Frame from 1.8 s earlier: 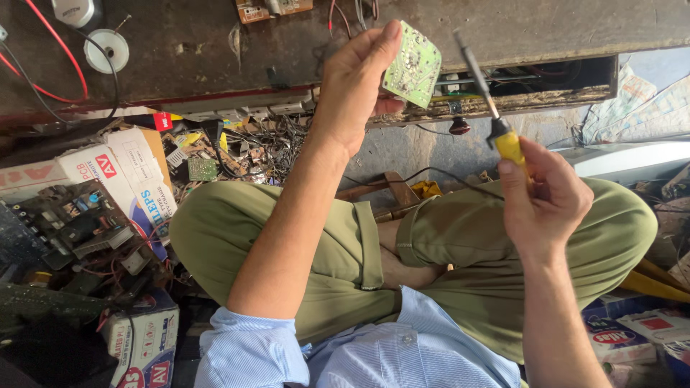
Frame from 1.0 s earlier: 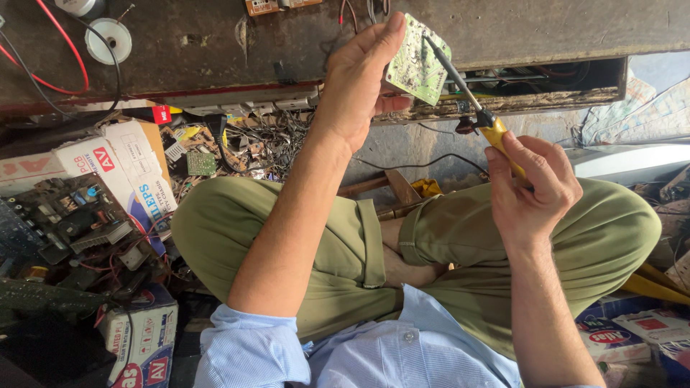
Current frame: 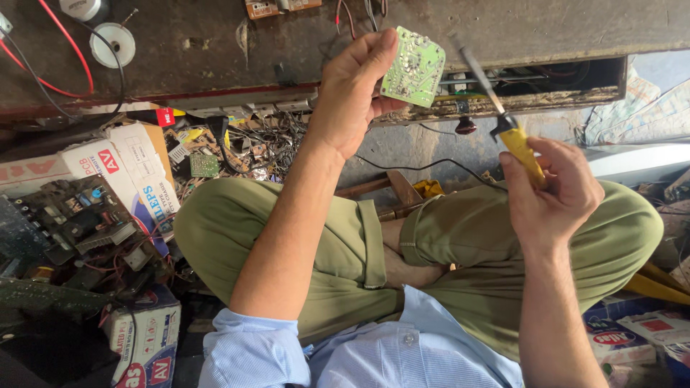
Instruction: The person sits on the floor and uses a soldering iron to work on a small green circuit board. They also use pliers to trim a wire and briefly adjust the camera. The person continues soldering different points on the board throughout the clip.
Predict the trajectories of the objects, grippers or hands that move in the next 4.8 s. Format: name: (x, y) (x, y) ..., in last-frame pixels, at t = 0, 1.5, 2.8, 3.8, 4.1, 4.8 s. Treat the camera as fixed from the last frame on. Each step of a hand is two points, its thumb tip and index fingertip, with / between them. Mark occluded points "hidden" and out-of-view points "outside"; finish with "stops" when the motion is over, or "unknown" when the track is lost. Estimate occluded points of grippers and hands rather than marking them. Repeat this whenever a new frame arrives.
small green circuit board: (414, 67) (524, 10) outside outside outside outside
yellow-handled soldering iron: (503, 120) (627, 69) outside outside outside outside
left hand: (388, 40)/(404, 46) outside outside outside outside outside
right hand: (510, 151)/(535, 138) (664, 108)/(685, 80) outside outside outside outside

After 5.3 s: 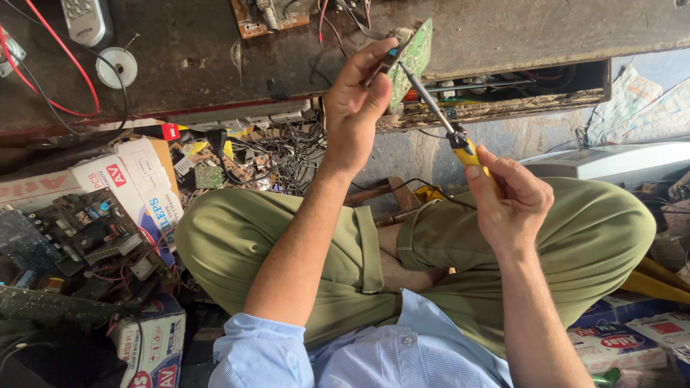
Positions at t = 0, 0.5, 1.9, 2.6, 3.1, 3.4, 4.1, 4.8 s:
small green circuit board: (411, 61) (404, 71) (405, 64) (408, 80) (439, 92) (443, 82) stops
yellow-handled soldering iron: (455, 137) (453, 150) (458, 147) (526, 116) (497, 97) (506, 80) (512, 79) (505, 78)
small blue electronic component: (392, 52) (385, 66) (391, 52) (412, 75) (445, 87) (447, 83) hidden hidden
left hand: (386, 79)/(392, 55) (367, 72)/(371, 49) (377, 55)/(369, 55) (375, 85)/(361, 72) (413, 111)/(403, 105) (417, 111)/(419, 93) (408, 97)/(413, 87) (411, 87)/(417, 88)
right hand: (474, 168)/(480, 154) (472, 178)/(479, 162) (482, 176)/(490, 161) (524, 153)/(518, 146) (453, 126)/(454, 133) (480, 103)/(470, 118) (423, 117)/(468, 106) (418, 120)/(465, 113)

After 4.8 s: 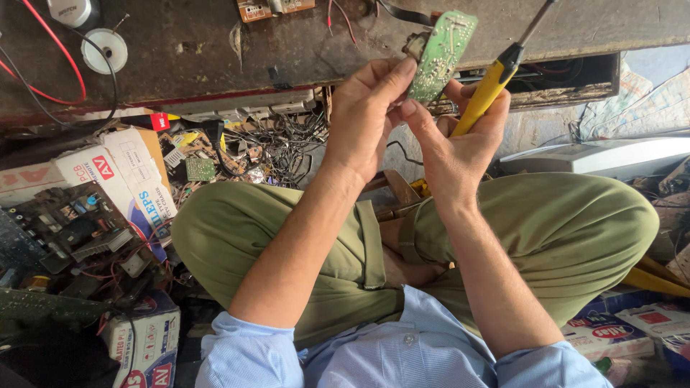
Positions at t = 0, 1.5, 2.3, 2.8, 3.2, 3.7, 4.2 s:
small green circuit board: (442, 57) (421, 69) (427, 56) (420, 61) (436, 58) (441, 56) (428, 49)
yellow-handled soldering iron: (509, 57) (475, 147) (502, 135) (502, 123) (479, 133) (466, 136) (477, 118)
small blue electronic component: hidden hidden hidden (413, 58) (424, 61) (427, 55) (411, 40)
left hand: (403, 64)/(409, 67) (387, 61)/(395, 69) (395, 58)/(402, 65) (406, 63)/(403, 49) (435, 89)/(425, 46) (428, 88)/(423, 46) (409, 70)/(406, 30)
right hand: (410, 104)/(462, 97) (500, 176)/(506, 158) (521, 171)/(535, 147) (515, 156)/(517, 137) (495, 160)/(503, 142) (480, 163)/(488, 145) (483, 148)/(496, 130)

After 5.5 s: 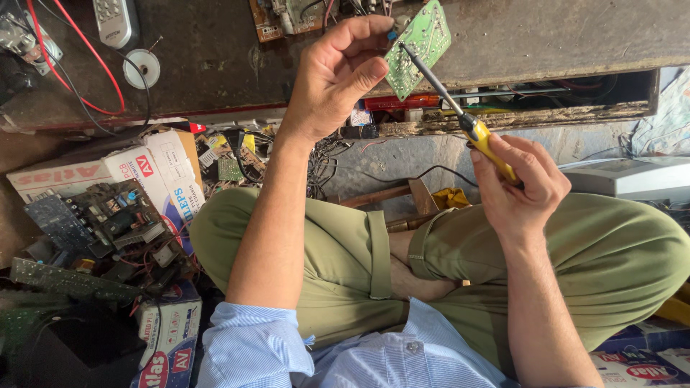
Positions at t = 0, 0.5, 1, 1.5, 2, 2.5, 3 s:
small green circuit board: (417, 50) (418, 51) (421, 52) (428, 45) (429, 42) (433, 40) (431, 35)
yellow-handled soldering iron: (468, 122) (471, 122) (474, 124) (484, 115) (484, 114) (489, 113) (489, 107)
small blue electronic component: (391, 36) (393, 36) (398, 39) (405, 34) (405, 32) (407, 33) hidden
left hand: (383, 68)/(388, 25) (385, 68)/(390, 22) (389, 70)/(394, 31) (404, 76)/(402, 30) (405, 69)/(403, 24) (410, 78)/(406, 30) (404, 71)/(394, 40)
right hand: (478, 150)/(492, 143) (482, 153)/(496, 141) (488, 152)/(501, 142) (500, 145)/(514, 135) (501, 143)/(514, 132) (506, 140)/(519, 130) (506, 136)/(518, 125)

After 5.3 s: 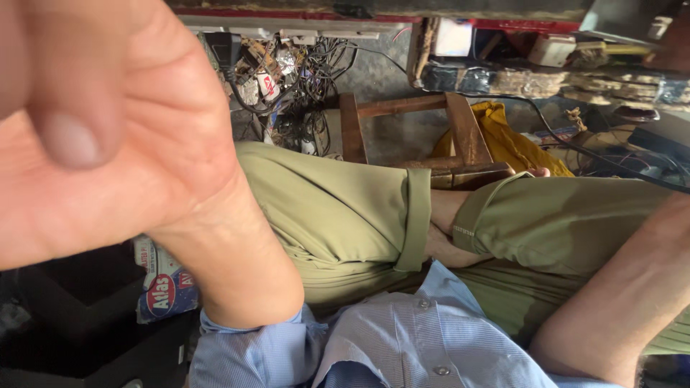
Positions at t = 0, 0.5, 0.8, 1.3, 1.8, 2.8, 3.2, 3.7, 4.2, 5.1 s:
long red-handled screwdriver: (604, 108) (604, 108) (604, 108) (604, 108) (604, 108) (604, 108) (604, 108) (604, 108) (568, 98) (554, 94)
left hand: (97, 142)/(138, 129) (102, 144)/(135, 134) (117, 133)/(142, 128) (448, 290)/(398, 252) (493, 199)/(476, 167) (31, 16)/(96, 2) (24, 93)/(93, 50) (447, 154)/(445, 151) (454, 97)/(453, 103) (479, 101)/(452, 91)

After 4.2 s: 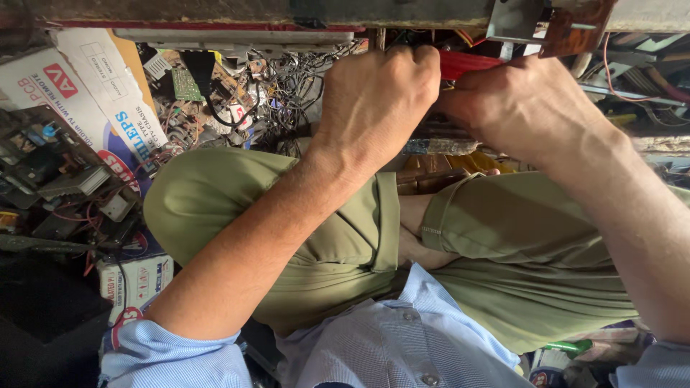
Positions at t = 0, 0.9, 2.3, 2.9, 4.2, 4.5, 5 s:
red-handled pliers: hidden hidden hidden hidden (539, 214) (528, 221) (532, 230)
small blue electronic component: hidden hidden (513, 163) (510, 180) hidden hidden hidden
long red-handled screwdriver: (505, 70) (493, 68) (588, 197) stops
left hand: (411, 70)/(410, 73) (432, 70)/(408, 62) (509, 173)/(525, 157) (501, 186)/(515, 173) (555, 159)/(564, 137) (570, 173)/(580, 154) (579, 191)/(581, 180)
right hand: (469, 104)/(450, 100) (458, 105)/(451, 105) (596, 101)/(600, 87) (663, 150)/(668, 127) (549, 227)/(509, 201) (544, 236)/(500, 209) (548, 244)/(502, 216)

